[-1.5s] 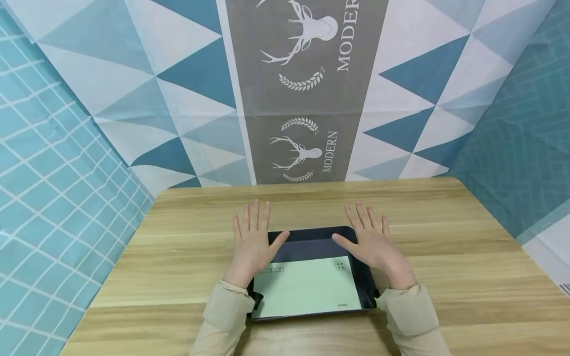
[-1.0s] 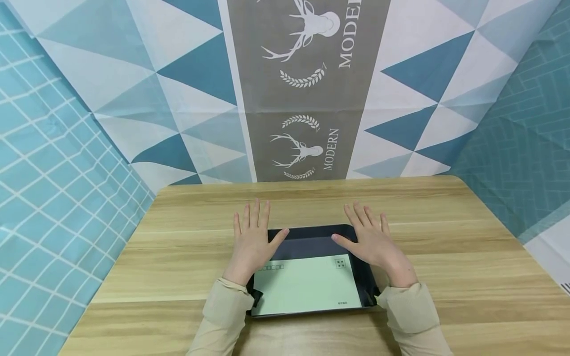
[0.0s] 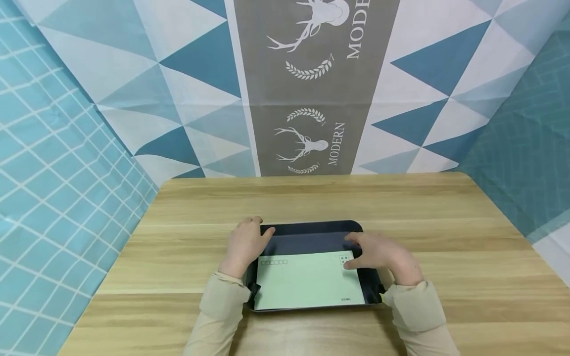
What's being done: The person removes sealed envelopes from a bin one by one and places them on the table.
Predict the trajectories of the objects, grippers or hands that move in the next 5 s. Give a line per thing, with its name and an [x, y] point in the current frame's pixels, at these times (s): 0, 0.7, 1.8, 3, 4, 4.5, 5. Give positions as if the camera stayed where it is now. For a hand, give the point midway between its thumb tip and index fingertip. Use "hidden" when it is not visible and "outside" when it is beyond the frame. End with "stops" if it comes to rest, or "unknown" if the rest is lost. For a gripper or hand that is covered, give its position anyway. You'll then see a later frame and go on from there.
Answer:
light green envelope: [308, 280] [308, 281] [312, 268] [313, 235] [314, 192] [311, 187] [309, 187]
left hand: [262, 228] [249, 244] [254, 254] stops
right hand: [340, 256] [338, 262] [345, 259] [348, 234] [345, 190] [340, 182] [337, 188]

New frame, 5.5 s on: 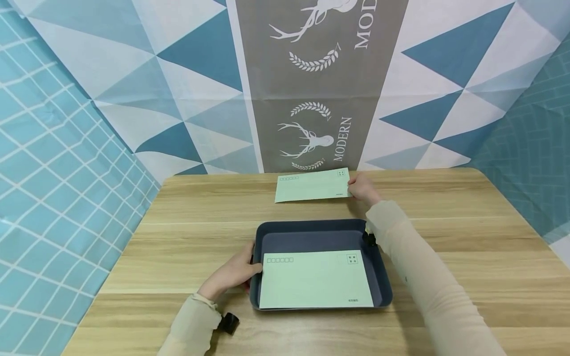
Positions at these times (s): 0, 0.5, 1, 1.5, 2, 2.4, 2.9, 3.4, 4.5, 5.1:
right hand: [345, 191] [342, 192] [343, 196] [345, 197] [343, 192] [340, 187] [342, 212] [349, 257] [354, 266] [356, 260]

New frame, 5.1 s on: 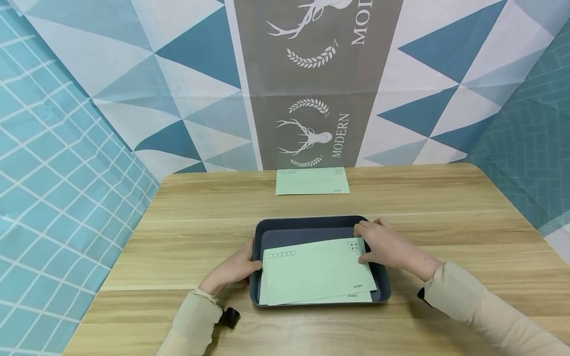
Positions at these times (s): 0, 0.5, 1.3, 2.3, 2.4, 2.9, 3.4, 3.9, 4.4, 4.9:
light green envelope: [317, 270] [317, 267] [312, 234] [316, 193] [316, 196] [315, 204] stops
right hand: [354, 254] [356, 250] [351, 209] [349, 183] [349, 186] [347, 196] [346, 205] [347, 206] [347, 206] [350, 203]

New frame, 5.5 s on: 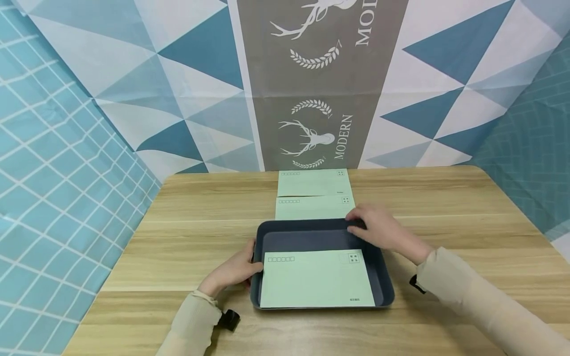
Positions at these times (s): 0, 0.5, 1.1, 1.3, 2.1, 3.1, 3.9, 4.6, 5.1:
light green envelope: [316, 278] [316, 279] [317, 275] [318, 272] [317, 267] [317, 259] [349, 207] [389, 173] [394, 177]
right hand: [343, 226] [347, 266] [351, 263] [352, 261] [353, 250] [355, 239] [392, 201] [430, 172] [432, 173]

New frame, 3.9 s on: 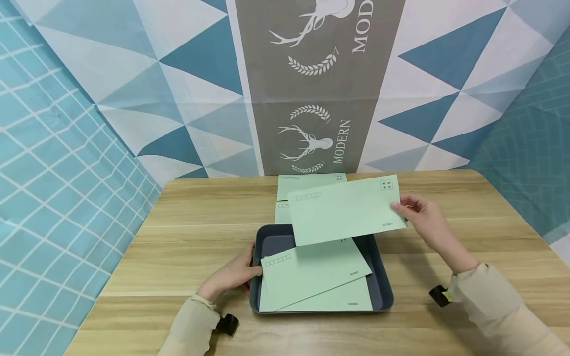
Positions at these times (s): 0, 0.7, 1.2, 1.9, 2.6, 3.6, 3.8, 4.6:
light green envelope: [347, 210] [386, 176] [392, 180] [393, 184] [387, 181] stops
right hand: [389, 203] [427, 175] [429, 176] [428, 187] [422, 184] unknown

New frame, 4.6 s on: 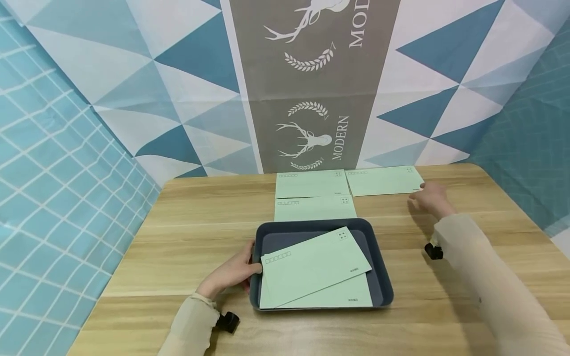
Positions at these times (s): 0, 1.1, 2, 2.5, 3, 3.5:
light green envelope: [315, 267] [315, 267] [315, 267] [316, 266] [318, 262] [320, 251]
right hand: [415, 192] [350, 240] [343, 251] [343, 244] [350, 238] [359, 230]

